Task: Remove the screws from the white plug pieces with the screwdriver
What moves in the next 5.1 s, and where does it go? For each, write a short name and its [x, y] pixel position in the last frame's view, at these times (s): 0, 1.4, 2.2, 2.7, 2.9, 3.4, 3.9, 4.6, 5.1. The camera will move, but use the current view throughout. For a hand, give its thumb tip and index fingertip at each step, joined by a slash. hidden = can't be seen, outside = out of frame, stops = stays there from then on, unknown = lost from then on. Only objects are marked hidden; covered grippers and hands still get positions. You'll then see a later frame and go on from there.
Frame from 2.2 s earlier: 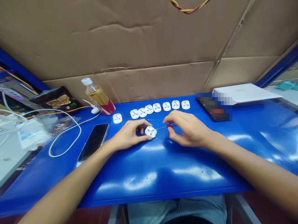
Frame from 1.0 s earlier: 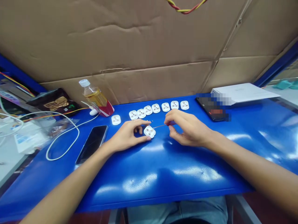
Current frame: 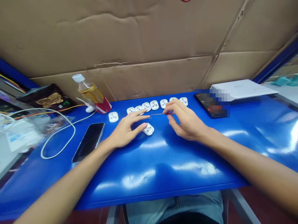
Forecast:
red-handled screwdriver: [165, 113] [164, 129] [163, 126] stops
left hand: [148, 124]/[151, 117] [151, 135]/[149, 125] [152, 137]/[152, 126] [152, 137]/[154, 126] [152, 138]/[153, 127] [153, 138]/[153, 128] [153, 136]/[153, 126] stops
right hand: [170, 116]/[164, 115] [162, 128]/[160, 125] [163, 124]/[160, 123] [163, 124]/[160, 125] [165, 128]/[157, 125] [165, 127]/[159, 122] [164, 125]/[162, 123] [164, 125]/[164, 123] [166, 123]/[163, 122]

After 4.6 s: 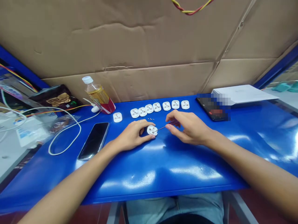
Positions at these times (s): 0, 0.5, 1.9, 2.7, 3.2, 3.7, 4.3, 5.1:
red-handled screwdriver: [168, 126] [168, 127] [167, 127] [167, 125] [168, 128] [171, 130] [166, 116] [166, 124]
left hand: [156, 137]/[157, 127] [156, 136]/[156, 127] [155, 137]/[156, 128] [156, 137]/[156, 127] [155, 137]/[156, 127] [155, 137]/[156, 127] [153, 128]/[157, 121] [154, 137]/[153, 123]
right hand: [167, 126]/[167, 124] [169, 124]/[167, 123] [170, 127]/[164, 124] [169, 127]/[167, 125] [173, 127]/[169, 127] [174, 129]/[171, 130] [169, 118]/[167, 117] [169, 125]/[167, 126]

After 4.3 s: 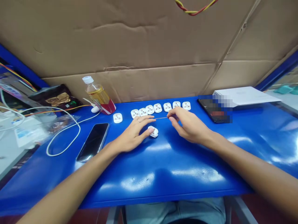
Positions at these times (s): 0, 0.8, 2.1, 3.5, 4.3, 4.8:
red-handled screwdriver: [168, 117] [168, 126] stops
left hand: [154, 129]/[158, 122] [155, 138]/[154, 124] [158, 138]/[160, 128] [156, 137]/[160, 126] stops
right hand: [171, 119]/[168, 118] [171, 126]/[168, 127] [170, 124]/[167, 124] [170, 124]/[168, 121] [169, 125]/[168, 121] [172, 124]/[170, 122]

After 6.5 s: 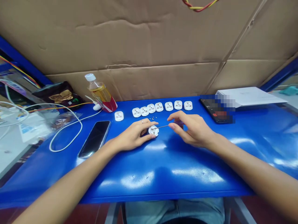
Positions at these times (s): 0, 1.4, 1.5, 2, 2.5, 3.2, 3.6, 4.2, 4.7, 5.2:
red-handled screwdriver: [169, 125] [169, 117] [168, 117] [169, 115] [171, 114] [170, 115] [171, 117] [171, 117] [170, 118] [169, 125]
white plug piece: [154, 131] [155, 130] [155, 130] [154, 130] [149, 129] [133, 118] [129, 114] stops
white plug piece: [136, 112] [136, 112] [136, 112] [136, 112] [136, 112] [136, 112] [136, 112] [138, 112] [143, 123] [151, 128]
left hand: [157, 135]/[160, 126] [153, 124]/[156, 122] [153, 125]/[157, 122] [155, 126]/[159, 119] [151, 125]/[150, 128] [137, 119]/[133, 114] [131, 115]/[130, 109] [138, 117]/[140, 109] [144, 128]/[145, 122] [153, 134]/[156, 122]
right hand: [172, 126]/[169, 123] [172, 119]/[169, 117] [171, 119]/[169, 118] [172, 118]/[169, 116] [174, 116]/[170, 115] [174, 117]/[171, 116] [174, 120]/[171, 118] [174, 121]/[171, 119] [174, 121]/[171, 120] [171, 126]/[168, 126]

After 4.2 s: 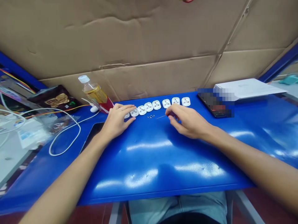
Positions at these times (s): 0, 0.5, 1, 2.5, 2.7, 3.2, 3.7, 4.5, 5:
red-handled screwdriver: [167, 115] [167, 116] [166, 123] [165, 122] [166, 120] stops
white plug piece: [134, 112] [140, 123] [148, 127] [149, 128] stops
left hand: [135, 117]/[137, 108] [141, 127]/[142, 122] [151, 133]/[153, 120] [155, 135]/[153, 124] stops
right hand: [171, 118]/[167, 117] [170, 119]/[167, 118] [168, 124]/[165, 124] [165, 123]/[164, 119] [168, 123]/[164, 121] [166, 122]/[165, 119] [169, 121]/[166, 121] [170, 121]/[166, 121] [168, 124]/[164, 119]

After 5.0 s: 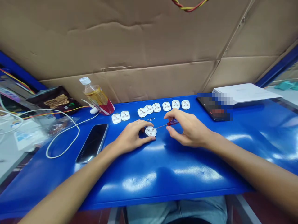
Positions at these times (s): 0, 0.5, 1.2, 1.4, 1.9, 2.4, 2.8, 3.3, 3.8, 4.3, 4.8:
red-handled screwdriver: [168, 124] [170, 119] [168, 116] [168, 115] [166, 128] stops
left hand: [157, 138]/[155, 128] [157, 139]/[155, 127] [155, 131]/[157, 120] [155, 131]/[157, 119] [153, 138]/[154, 127] [154, 137]/[155, 128] stops
right hand: [169, 127]/[166, 121] [174, 120]/[171, 121] [171, 119]/[167, 118] [171, 117]/[168, 117] [167, 129]/[164, 128] [165, 128]/[164, 125] [166, 131]/[160, 127] [166, 126]/[164, 124] [169, 129]/[164, 126] stops

